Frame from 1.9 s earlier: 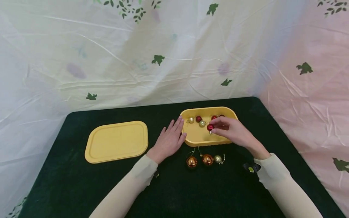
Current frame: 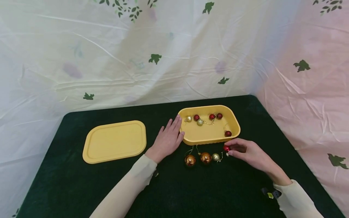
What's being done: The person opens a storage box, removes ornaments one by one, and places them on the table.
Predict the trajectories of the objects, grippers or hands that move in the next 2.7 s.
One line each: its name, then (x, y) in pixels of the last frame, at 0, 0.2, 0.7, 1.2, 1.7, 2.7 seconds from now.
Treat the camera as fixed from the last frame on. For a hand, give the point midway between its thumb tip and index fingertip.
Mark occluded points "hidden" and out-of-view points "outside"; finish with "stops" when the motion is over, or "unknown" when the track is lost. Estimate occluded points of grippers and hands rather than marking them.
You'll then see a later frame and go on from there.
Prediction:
right hand: (228, 149) (228, 150) (226, 153) (226, 153) (233, 143) (208, 121)

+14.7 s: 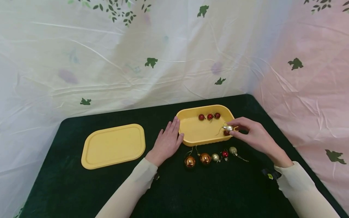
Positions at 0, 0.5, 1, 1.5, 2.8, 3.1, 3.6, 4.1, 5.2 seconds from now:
small smooth gold ornament: (229, 128) (240, 134) (246, 142) (243, 147) (242, 151) stops
right hand: (229, 128) (240, 134) (246, 142) (244, 146) (241, 150) (243, 148) (241, 133) (222, 122) (203, 116)

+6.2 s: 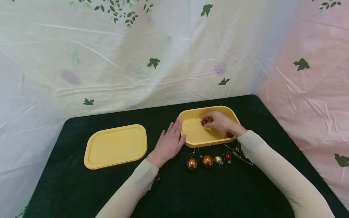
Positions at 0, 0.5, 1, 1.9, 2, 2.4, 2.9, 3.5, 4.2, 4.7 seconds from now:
small matte red ornament: (204, 122) (204, 125) (206, 122) (211, 133) (212, 136) (213, 144) (210, 156) (207, 171) (203, 179) (202, 180)
right hand: (203, 122) (203, 126) (205, 121) (211, 133) (212, 135) (213, 145) (210, 156) (207, 172) (202, 180) (201, 181)

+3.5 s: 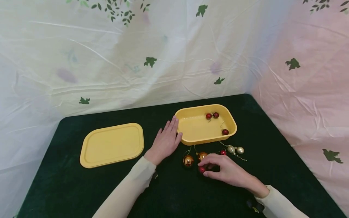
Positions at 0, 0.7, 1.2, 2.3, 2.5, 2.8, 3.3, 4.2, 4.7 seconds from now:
small matte red ornament: (202, 169) (198, 177) stops
right hand: (201, 169) (197, 178) (196, 179) (217, 126) (213, 120) (210, 117) (207, 116) (206, 122) (206, 123)

